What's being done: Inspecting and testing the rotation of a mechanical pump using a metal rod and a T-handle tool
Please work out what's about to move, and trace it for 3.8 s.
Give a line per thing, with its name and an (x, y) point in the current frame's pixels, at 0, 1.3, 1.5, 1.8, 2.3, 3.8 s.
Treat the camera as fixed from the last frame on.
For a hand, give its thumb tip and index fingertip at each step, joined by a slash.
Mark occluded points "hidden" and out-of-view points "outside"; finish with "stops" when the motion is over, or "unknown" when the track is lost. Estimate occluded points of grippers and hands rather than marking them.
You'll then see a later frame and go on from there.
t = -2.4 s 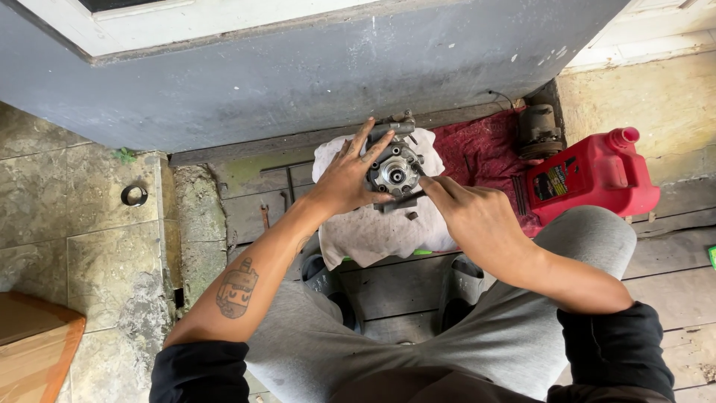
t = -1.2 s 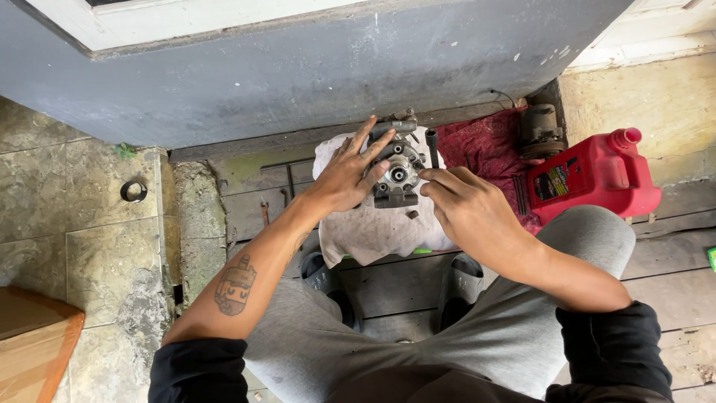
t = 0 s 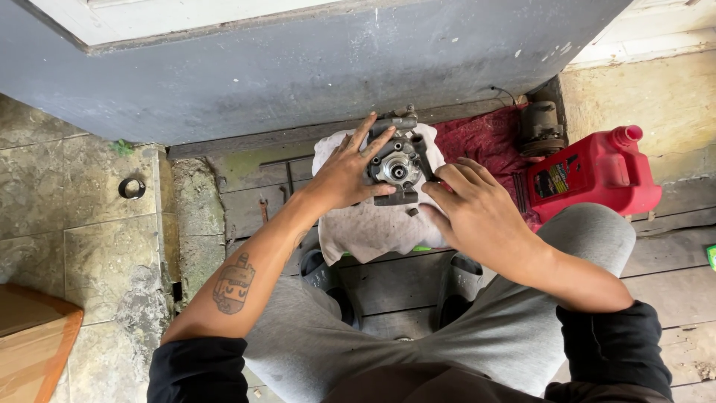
right hand: (429, 200)/(427, 187) (442, 182)/(428, 188) (438, 180)/(428, 187) (445, 179)/(429, 181) (441, 184)/(434, 190) (445, 191)/(431, 191)

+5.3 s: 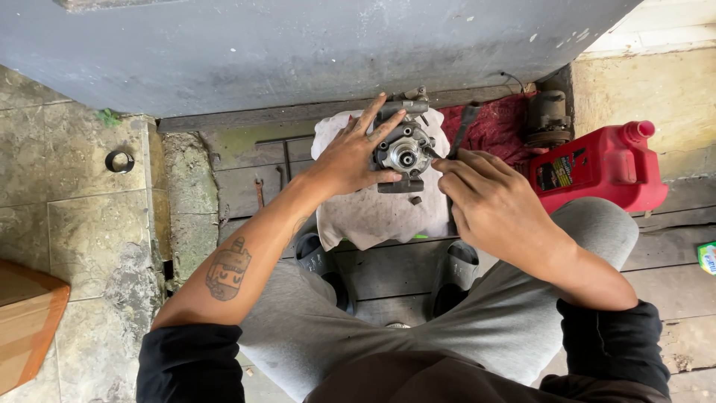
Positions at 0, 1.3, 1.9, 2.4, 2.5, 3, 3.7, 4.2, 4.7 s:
right hand: (448, 179)/(449, 189) (442, 189)/(442, 186) (454, 166)/(439, 177) (447, 176)/(438, 173) (439, 182)/(436, 173) (451, 168)/(436, 174) (450, 173)/(440, 187) (454, 167)/(434, 173) (450, 176)/(447, 190)

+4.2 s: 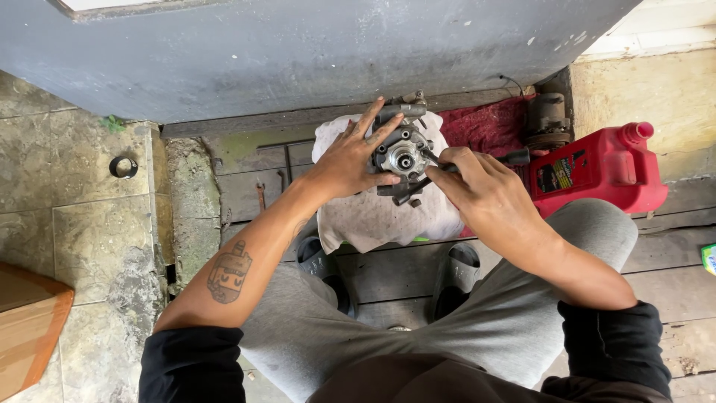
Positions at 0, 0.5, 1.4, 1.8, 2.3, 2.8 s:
right hand: (451, 167)/(432, 174) (448, 176)/(446, 191) (448, 171)/(436, 180) (446, 181)/(435, 183) (447, 178)/(433, 175) (459, 170)/(438, 178)

